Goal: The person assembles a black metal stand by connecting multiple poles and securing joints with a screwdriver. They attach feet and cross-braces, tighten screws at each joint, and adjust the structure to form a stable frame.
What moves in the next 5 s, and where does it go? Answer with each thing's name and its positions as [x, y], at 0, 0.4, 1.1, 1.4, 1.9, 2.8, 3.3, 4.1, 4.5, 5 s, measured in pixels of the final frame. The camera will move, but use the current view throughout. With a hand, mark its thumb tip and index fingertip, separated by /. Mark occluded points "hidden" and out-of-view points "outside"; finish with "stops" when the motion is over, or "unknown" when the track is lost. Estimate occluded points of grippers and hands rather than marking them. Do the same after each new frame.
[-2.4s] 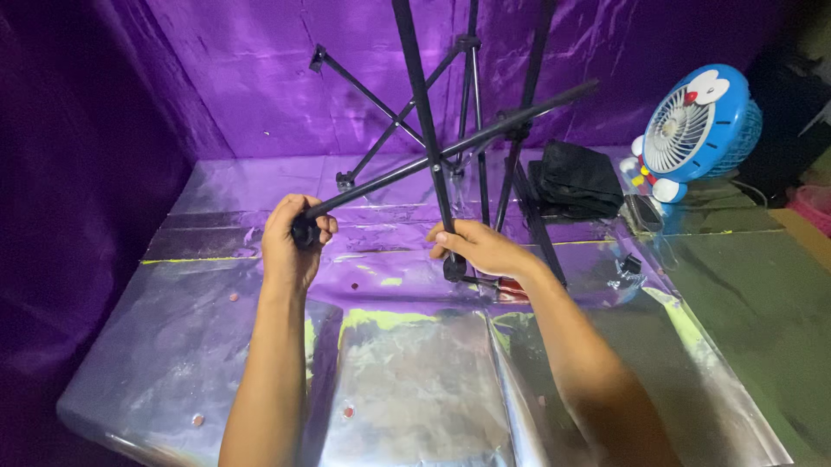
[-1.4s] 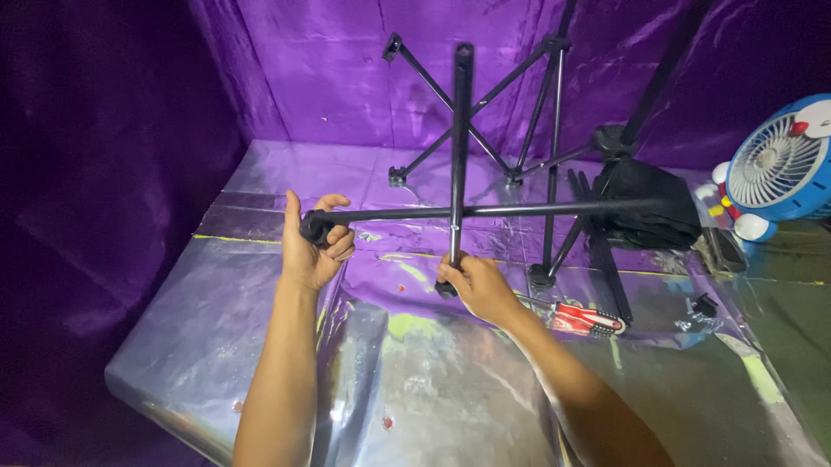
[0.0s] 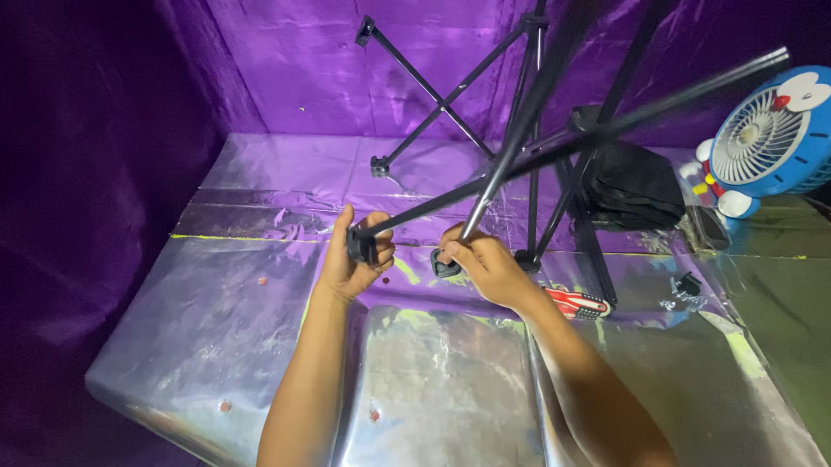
black X-shaped cross-brace with feet: [500, 175] [543, 191] [480, 217] [422, 226] [403, 181] [436, 198] [449, 204] [455, 213] stops
left hand: [346, 204]/[381, 224] [378, 216]/[402, 236] [386, 230]/[407, 251] [333, 228]/[349, 242] [297, 197]/[337, 176] [443, 193]/[437, 191] [459, 198]/[450, 197] [465, 204]/[457, 204] [467, 207]/[469, 202] [467, 212]/[467, 206]
right hand: [450, 245]/[443, 248] [451, 249]/[445, 250] [431, 264]/[429, 263] [410, 265]/[416, 270] [387, 243]/[389, 249] [516, 247]/[516, 247] [540, 258]/[537, 256] [529, 262]/[526, 251] [534, 236]/[541, 215] [603, 118]/[587, 89]

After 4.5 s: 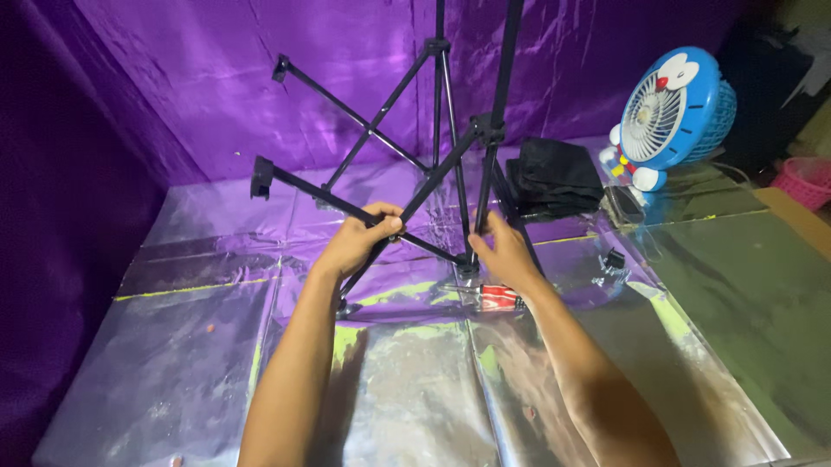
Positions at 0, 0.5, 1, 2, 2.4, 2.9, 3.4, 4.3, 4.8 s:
left hand: [400, 222]/[404, 217] [401, 227]/[403, 221] [400, 228]/[405, 224] [398, 228]/[401, 226] [397, 228]/[399, 224] [388, 241]/[384, 229] [368, 234]/[358, 237] [551, 282]/[555, 275] [581, 283]/[583, 278]
right hand: [472, 239]/[476, 218] [498, 123]/[483, 100] [514, 120]/[493, 112] [499, 129]/[485, 123] [484, 140]/[476, 133] [519, 174]/[513, 161] [533, 230]/[527, 226] [620, 276]/[613, 272] [608, 279]/[608, 273]

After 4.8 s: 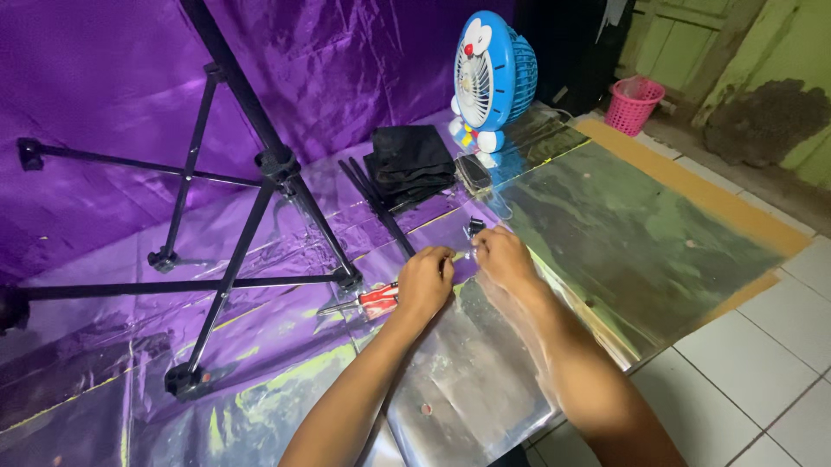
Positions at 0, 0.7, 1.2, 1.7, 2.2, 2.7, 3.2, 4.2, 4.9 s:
black X-shaped cross-brace with feet: [226, 284] [226, 284] [226, 284] [214, 279] [201, 278] [208, 282] stops
small silver screw: hidden hidden hidden [285, 167] [280, 175] stops
left hand: [449, 261]/[451, 255] [411, 259]/[415, 253] [293, 240]/[291, 230] [268, 192]/[254, 168] [259, 188]/[229, 169] [272, 181]/[253, 170] [270, 182]/[252, 172] [276, 184]/[260, 175] [281, 185]/[247, 153]
right hand: [478, 245]/[477, 239] [492, 241]/[498, 239] [479, 204]/[488, 195] [296, 167]/[292, 152] [285, 182]/[293, 174] [285, 189]/[294, 182] [285, 185]/[298, 181] [279, 178]/[290, 179] [276, 175]/[291, 183]

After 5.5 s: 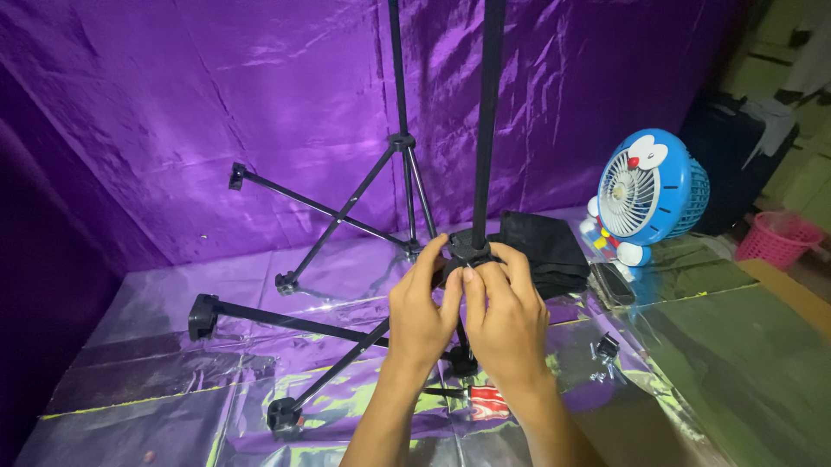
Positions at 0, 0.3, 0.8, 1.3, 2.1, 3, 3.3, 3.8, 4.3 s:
small silver screw: [469, 266] [472, 268] [474, 265] [476, 266] [475, 267] [474, 270] [474, 271] [479, 272] [484, 273]
left hand: [455, 271]/[442, 237] [456, 272]/[453, 261] [457, 270]/[452, 260] [459, 273]/[454, 261] [460, 274]/[456, 263] [467, 277]/[462, 264] stops
right hand: [468, 274]/[472, 267] [477, 276]/[483, 273] [479, 268]/[480, 270] [477, 270]/[484, 277] [481, 271]/[488, 270] [486, 256]/[484, 270] [481, 274]/[487, 270] [484, 269]/[490, 279] [475, 326]/[477, 310]

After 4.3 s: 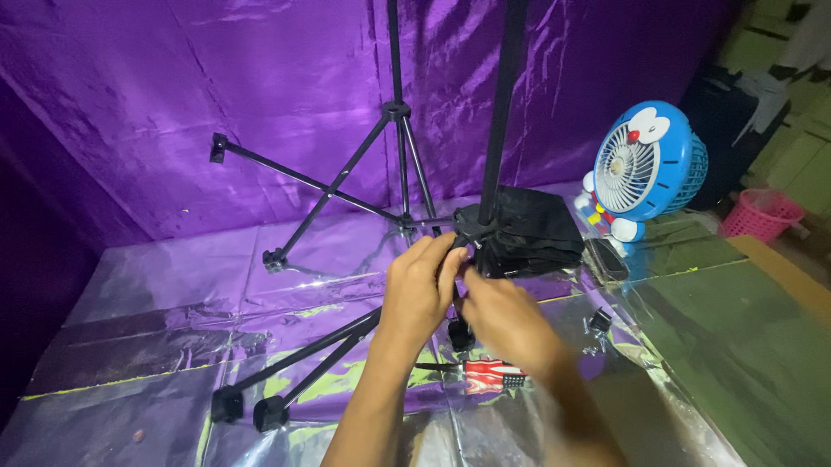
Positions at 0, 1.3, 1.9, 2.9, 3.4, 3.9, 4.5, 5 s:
black X-shaped cross-brace with feet: [364, 326] [361, 324] [368, 330] [366, 341] [365, 346] stops
red and white flag-pattern screwdriver: [479, 374] [479, 374] [480, 372] [621, 429] [626, 431] [639, 443] [649, 450] outside
left hand: [462, 249]/[457, 236] [452, 263]/[444, 245] [489, 295]/[493, 284] [476, 248]/[465, 210] [477, 242]/[464, 212] stops
right hand: [468, 299]/[469, 283] [458, 316]/[462, 313] [492, 381]/[493, 353] [553, 347]/[578, 327] [553, 344]/[575, 323] [551, 342]/[576, 322] [553, 344]/[575, 324] [556, 365]/[581, 340]

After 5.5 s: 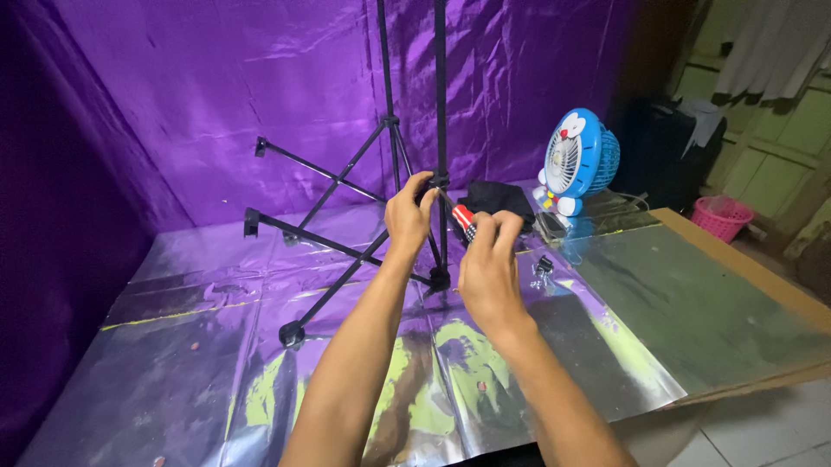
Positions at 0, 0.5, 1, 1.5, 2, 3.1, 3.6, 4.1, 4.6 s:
red and white flag-pattern screwdriver: [461, 214] [458, 215] [465, 219] [461, 217] [456, 229] [466, 221] [462, 225] [461, 242] [496, 282]
left hand: [435, 189]/[427, 173] [437, 190]/[429, 174] [437, 192]/[429, 175] [437, 193]/[429, 176] [438, 193]/[431, 177] [438, 195]/[432, 179] [438, 196]/[431, 180] [440, 201]/[434, 185] [427, 225]/[423, 210]
right hand: [472, 246]/[479, 218] [458, 238]/[474, 222] [466, 242]/[486, 229] [464, 242]/[482, 225] [453, 260]/[461, 232] [467, 247]/[486, 243] [462, 252]/[476, 239] [464, 258]/[467, 265] [497, 299]/[512, 289]

